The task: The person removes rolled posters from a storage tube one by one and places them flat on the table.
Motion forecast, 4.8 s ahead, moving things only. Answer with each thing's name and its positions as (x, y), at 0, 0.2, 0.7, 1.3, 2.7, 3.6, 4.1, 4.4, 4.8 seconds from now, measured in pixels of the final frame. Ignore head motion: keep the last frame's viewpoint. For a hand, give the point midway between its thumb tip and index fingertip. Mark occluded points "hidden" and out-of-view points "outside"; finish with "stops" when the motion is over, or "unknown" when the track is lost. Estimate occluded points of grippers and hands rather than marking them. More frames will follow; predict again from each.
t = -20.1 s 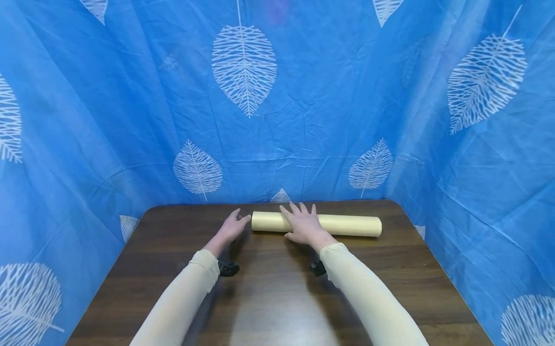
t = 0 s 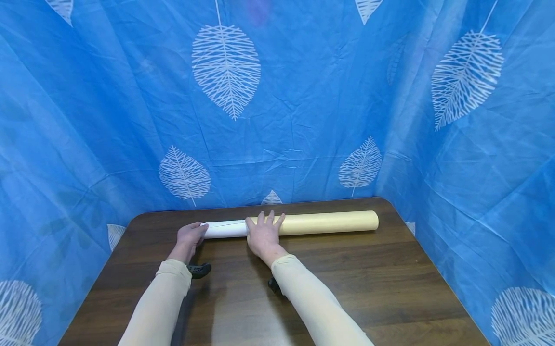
rolled white poster: (225, 229) (224, 230) (223, 230) (222, 229) (219, 230) (216, 231) (213, 232) stops
left hand: (203, 226) (200, 227) (199, 229) (197, 228) (190, 228) (182, 231) (178, 231) (175, 231) (172, 233)

